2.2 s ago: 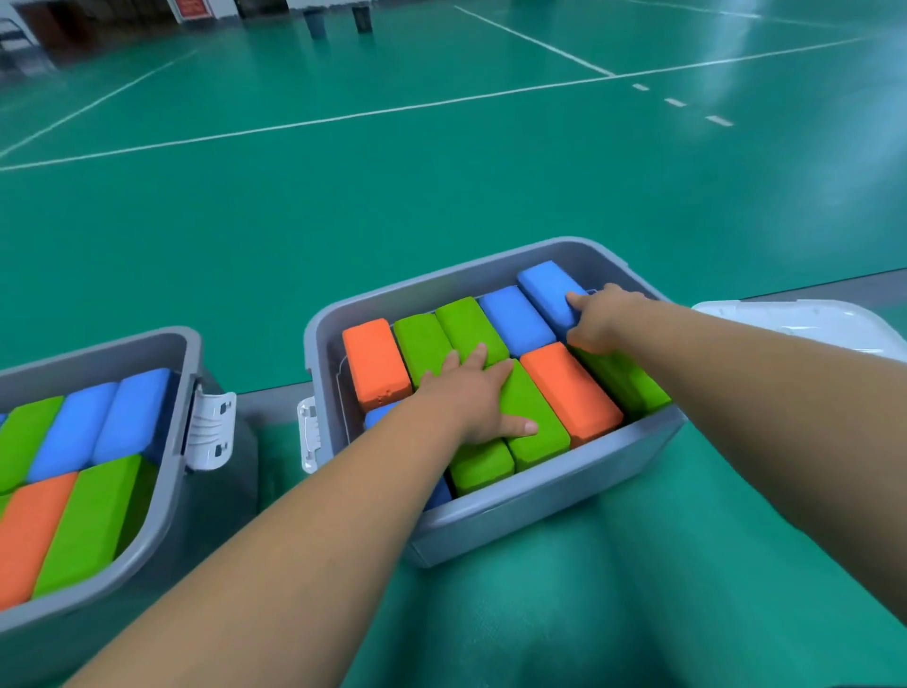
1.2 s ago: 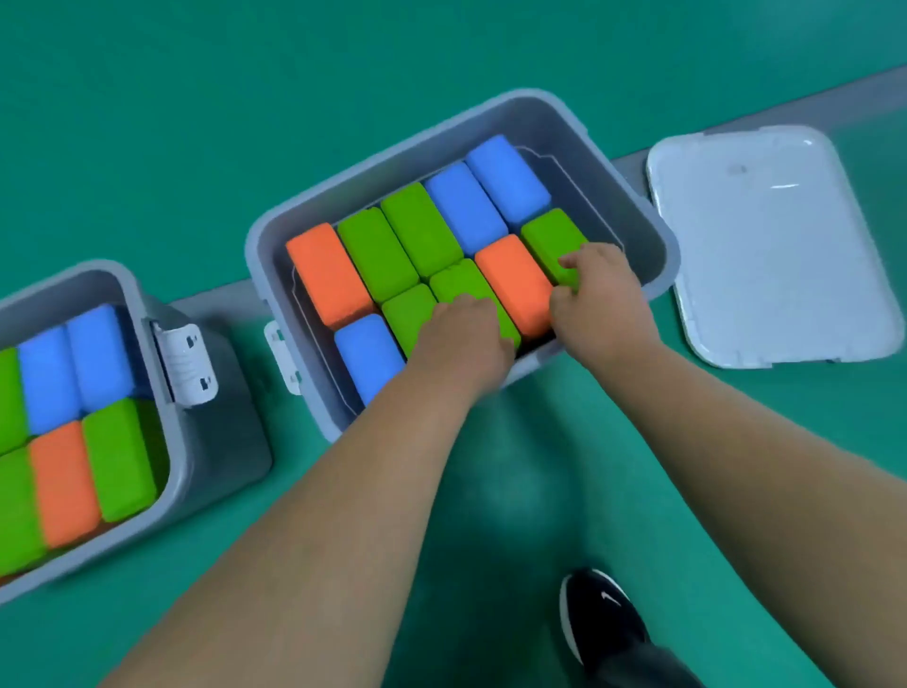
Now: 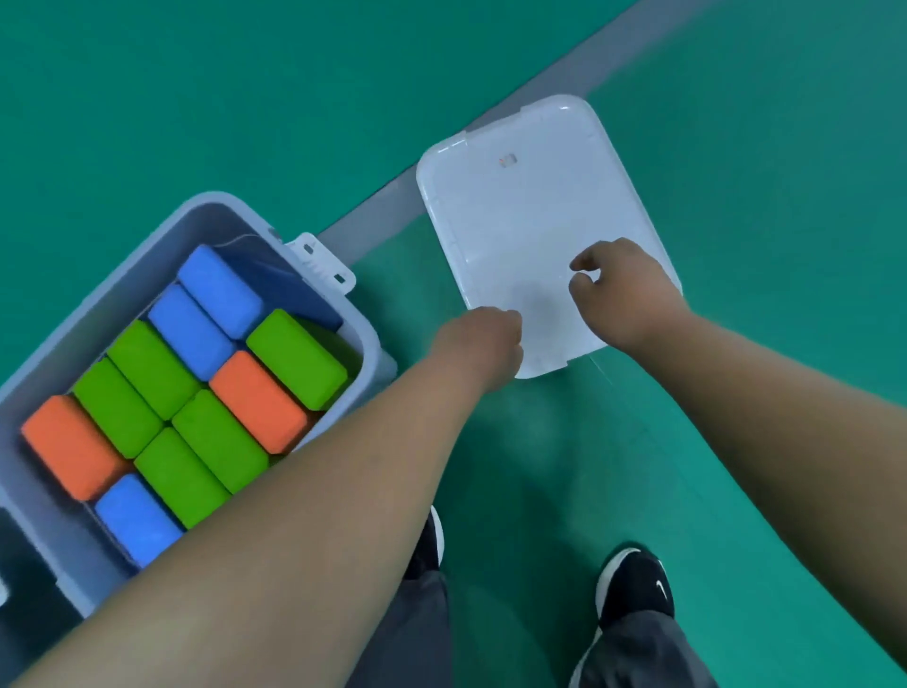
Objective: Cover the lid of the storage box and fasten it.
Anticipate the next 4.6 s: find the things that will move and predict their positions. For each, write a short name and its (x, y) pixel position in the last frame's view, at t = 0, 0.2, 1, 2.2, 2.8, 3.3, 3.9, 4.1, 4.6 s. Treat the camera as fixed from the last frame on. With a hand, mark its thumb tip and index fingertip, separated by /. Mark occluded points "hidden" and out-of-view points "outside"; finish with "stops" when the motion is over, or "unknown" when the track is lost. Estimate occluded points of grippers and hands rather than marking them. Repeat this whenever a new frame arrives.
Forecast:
white plastic box lid: (546, 227) (546, 227) (576, 199) (144, 316) (224, 339) (223, 338) (252, 338) (270, 340) (258, 369)
left hand: (501, 340)/(506, 342) (530, 371)/(530, 367) (546, 312)/(572, 301) outside (67, 609)/(74, 608) (76, 604)/(76, 609) (31, 546)/(38, 574) (32, 545)/(38, 566) (136, 358)/(132, 364)
right hand: (584, 268)/(576, 260) (609, 308)/(602, 299) (675, 299)/(698, 281) (3, 488)/(37, 417) (80, 552)/(64, 501) (86, 549)/(59, 513) (52, 504)/(20, 491) (36, 485)/(20, 492) (174, 276)/(181, 257)

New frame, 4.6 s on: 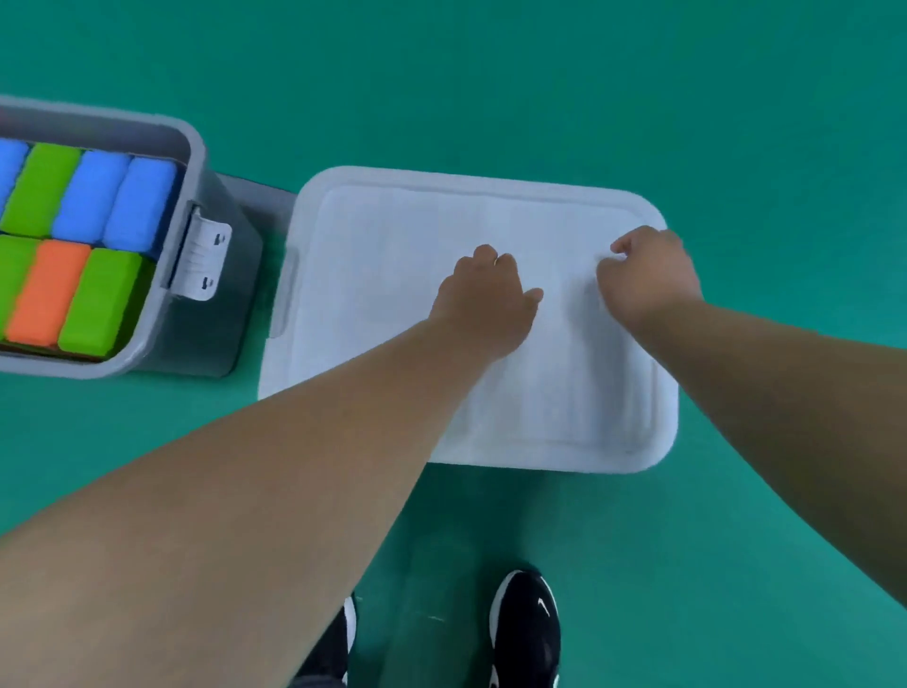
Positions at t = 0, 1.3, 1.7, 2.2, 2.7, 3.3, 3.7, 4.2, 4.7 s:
white plastic box lid: (475, 319) (461, 327) (514, 374) stops
left hand: (536, 285)/(504, 273) (518, 334)/(513, 282) (92, 211)/(100, 199) outside outside outside outside outside outside
right hand: (622, 263)/(620, 247) (640, 274)/(662, 280) (179, 162)/(211, 102) outside outside outside outside outside outside

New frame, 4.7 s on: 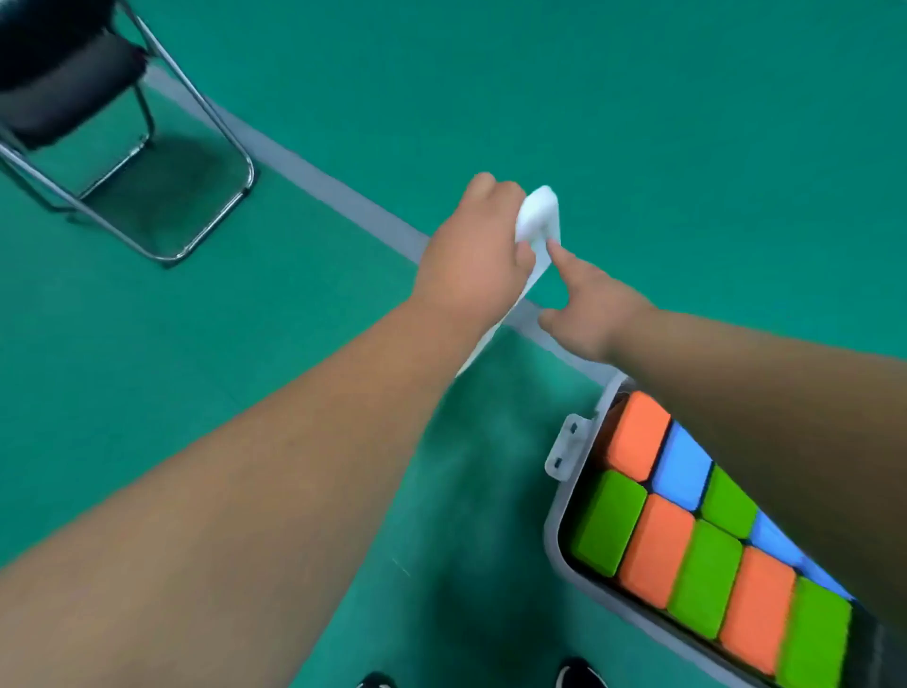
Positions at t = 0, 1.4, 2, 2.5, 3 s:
white plastic box lid: (530, 255) (746, 556) (736, 545) (756, 552) (713, 533)
left hand: (513, 242)/(507, 228) (623, 429)/(594, 400) (622, 427)/(594, 379) (591, 438)/(588, 421) (781, 552)/(773, 481)
right hand: (545, 307)/(552, 234) (672, 481)/(678, 432) (636, 487)/(663, 424) (646, 501)/(661, 424) (860, 554)/(886, 540)

